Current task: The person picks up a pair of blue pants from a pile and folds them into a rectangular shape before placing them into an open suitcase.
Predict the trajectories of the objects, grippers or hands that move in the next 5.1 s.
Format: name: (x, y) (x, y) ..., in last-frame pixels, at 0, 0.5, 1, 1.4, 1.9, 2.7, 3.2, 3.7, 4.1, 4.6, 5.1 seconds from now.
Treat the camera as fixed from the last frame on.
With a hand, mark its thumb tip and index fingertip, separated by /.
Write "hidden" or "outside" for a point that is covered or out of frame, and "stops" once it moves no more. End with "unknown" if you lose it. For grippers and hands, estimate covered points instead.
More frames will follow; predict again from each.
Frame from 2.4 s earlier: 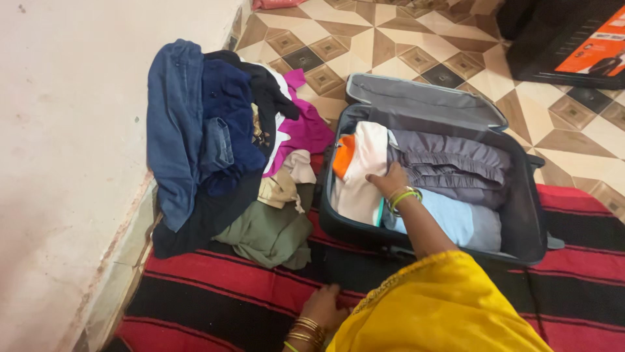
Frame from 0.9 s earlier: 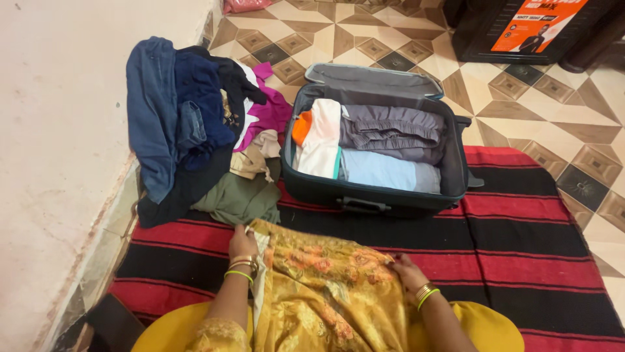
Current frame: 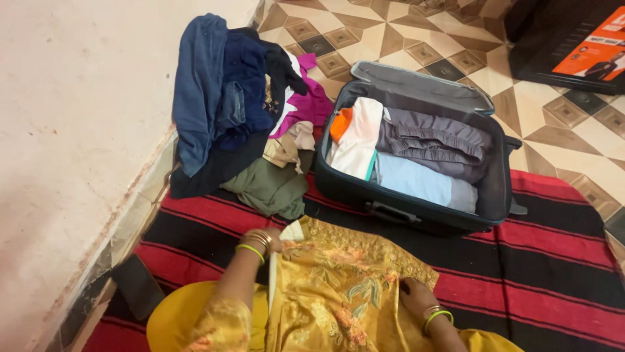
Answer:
navy blue garment: (248, 83) (248, 83) (253, 84) (258, 86) (269, 152) (335, 246) (365, 253) (368, 251) (360, 241) (371, 238) (330, 239)
blue denim jeans: (198, 90) (198, 90) (198, 90) (209, 90) (219, 158) (219, 176) stops
left hand: (281, 249)/(275, 243) (257, 184)/(244, 173) (259, 147)/(249, 139) (246, 137)/(232, 127) (303, 245)/(300, 241) (420, 344)/(412, 314) (337, 242)/(328, 224) (310, 269)/(302, 230) (316, 240)/(321, 227) (308, 240)/(320, 227) (345, 270)/(378, 261)
right hand: (400, 289)/(402, 282) (401, 285)/(409, 285) (396, 288)/(405, 285) (394, 284)/(403, 281) (394, 278)/(403, 277) (393, 275)/(387, 261) (422, 257)/(400, 247) (482, 259)/(452, 243) (432, 267)/(438, 270) (437, 272)/(438, 257) (370, 334)/(353, 312)

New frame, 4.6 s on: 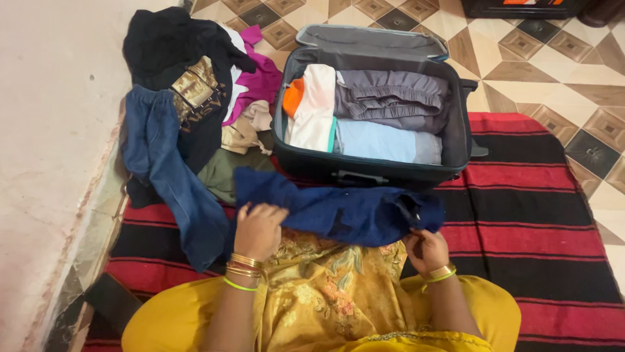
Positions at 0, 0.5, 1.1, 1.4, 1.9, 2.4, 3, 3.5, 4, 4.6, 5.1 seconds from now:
navy blue garment: (332, 210) (286, 221) (304, 224) (314, 229) (319, 228) (320, 223) (326, 205) (364, 194) (493, 268) (375, 237) (376, 234)
left hand: (276, 223)/(286, 208) (317, 246)/(348, 232) (302, 228)/(298, 219) (299, 240)/(289, 229) (289, 198)/(272, 187) (290, 209)/(289, 193) (267, 195)/(267, 179) (246, 185)/(239, 172) (359, 345)/(368, 319) (285, 252)/(276, 247) (305, 224)/(306, 217)
right hand: (412, 231)/(412, 216) (352, 302)/(334, 284) (373, 269)/(372, 259) (398, 237)/(401, 226) (389, 227)/(385, 232) (389, 228)/(387, 220) (412, 188)/(418, 177) (536, 145)/(542, 147) (591, 166)/(606, 149) (381, 186)/(384, 174) (378, 204)/(385, 197)

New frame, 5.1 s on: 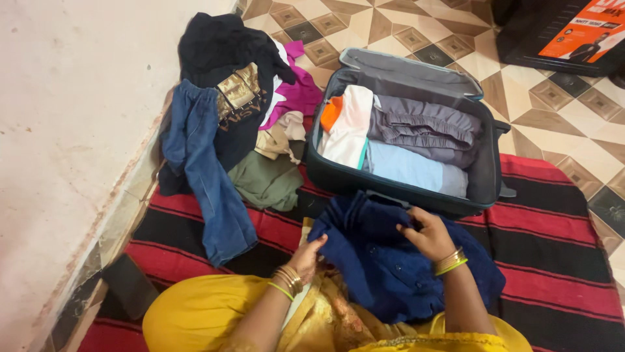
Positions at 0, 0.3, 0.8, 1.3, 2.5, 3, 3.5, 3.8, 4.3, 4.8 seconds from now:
navy blue garment: (393, 259) (396, 263) (413, 266) (405, 272) (395, 261) (397, 274) (403, 274) (391, 262) (390, 260) (391, 255)
left hand: (323, 239)/(323, 232) (319, 251)/(305, 241) (344, 255)/(346, 259) (321, 252)/(305, 251) (314, 246)/(310, 236) (317, 261)/(315, 243) (323, 279)/(325, 271) (315, 236)/(314, 240) (317, 235)/(315, 230) (316, 227)/(309, 223)
right hand: (400, 229)/(407, 224) (408, 235)/(413, 232) (476, 251)/(471, 249) (459, 256)/(453, 250) (449, 230)/(452, 217) (447, 261)/(450, 248) (426, 279)/(422, 273) (412, 226)/(415, 224) (420, 216)/(422, 212) (420, 208)/(424, 210)

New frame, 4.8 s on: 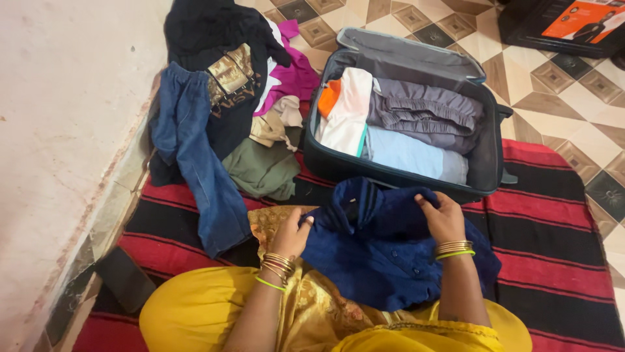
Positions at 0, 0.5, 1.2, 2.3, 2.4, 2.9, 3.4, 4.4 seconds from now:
navy blue garment: (389, 244) (405, 240) (399, 241) (398, 246) (394, 240) (408, 274) (412, 265) (367, 257)
left hand: (311, 217)/(304, 212) (334, 238)/(329, 221) (338, 222)/(337, 214) (336, 232)/(337, 219) (324, 224)/(327, 214) (398, 248)/(408, 197) (365, 253)/(371, 242) (290, 271)/(288, 259)
right hand: (418, 197)/(422, 198) (467, 182)/(469, 180) (410, 190)/(413, 191) (417, 220)/(418, 212) (457, 208)/(459, 201) (406, 235)/(405, 219) (427, 265)/(424, 237) (449, 256)/(446, 248)

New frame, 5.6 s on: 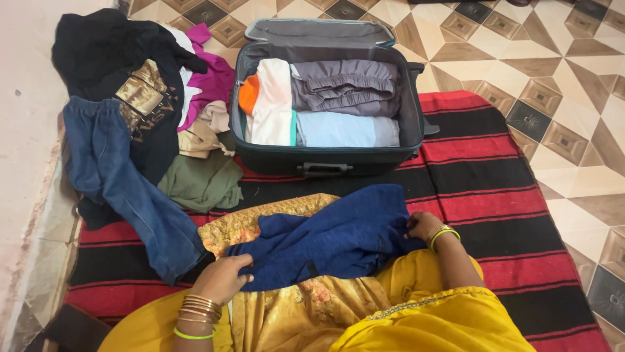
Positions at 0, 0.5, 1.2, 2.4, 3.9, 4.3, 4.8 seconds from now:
navy blue garment: (327, 240) (325, 240) (323, 235) (323, 235) (366, 148) (366, 163) (349, 219)
left hand: (252, 278)/(247, 267) (252, 278)/(246, 268) (241, 262)/(234, 253) (241, 265)/(238, 249) (177, 136)/(182, 117) (170, 162)/(176, 144) (163, 205)/(163, 185)
right hand: (406, 237)/(409, 225) (404, 232)/(400, 223) (401, 209)/(404, 204) (401, 193)/(400, 187) (553, 124)/(559, 120) (558, 135)/(571, 131) (550, 170)/(553, 168)

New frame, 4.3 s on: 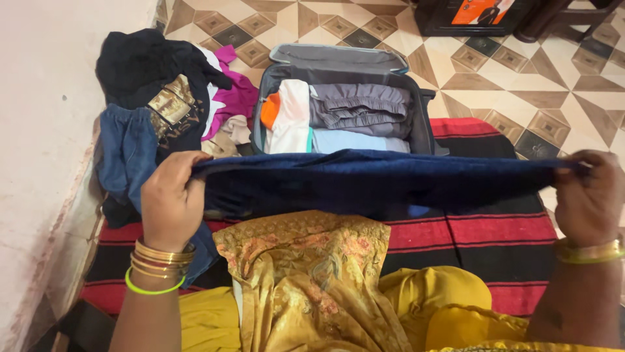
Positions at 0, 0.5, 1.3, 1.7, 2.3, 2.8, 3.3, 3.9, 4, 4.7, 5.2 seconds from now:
navy blue garment: (376, 183) (358, 236) (359, 201) (333, 242) (328, 241) (331, 236) (327, 236) (329, 239) (328, 240) (332, 237) (330, 243)
left hand: (198, 172)/(205, 156) (187, 211)/(189, 193) (173, 212)/(182, 199) (222, 281)/(228, 271) (230, 261)/(232, 251) (244, 236)/(241, 226) (244, 240)/(240, 230) (259, 203)/(254, 195) (262, 207)/(256, 194) (257, 205)/(263, 197) (248, 214)/(256, 210)
right hand: (562, 166)/(574, 163) (556, 200)/(558, 198) (554, 225)/(552, 220) (460, 279)/(452, 274) (447, 245)/(443, 241) (418, 228)/(419, 230) (409, 233)/(412, 229) (399, 203)/(405, 193) (395, 206)/(406, 192) (408, 211)/(411, 203) (419, 225)/(413, 217)

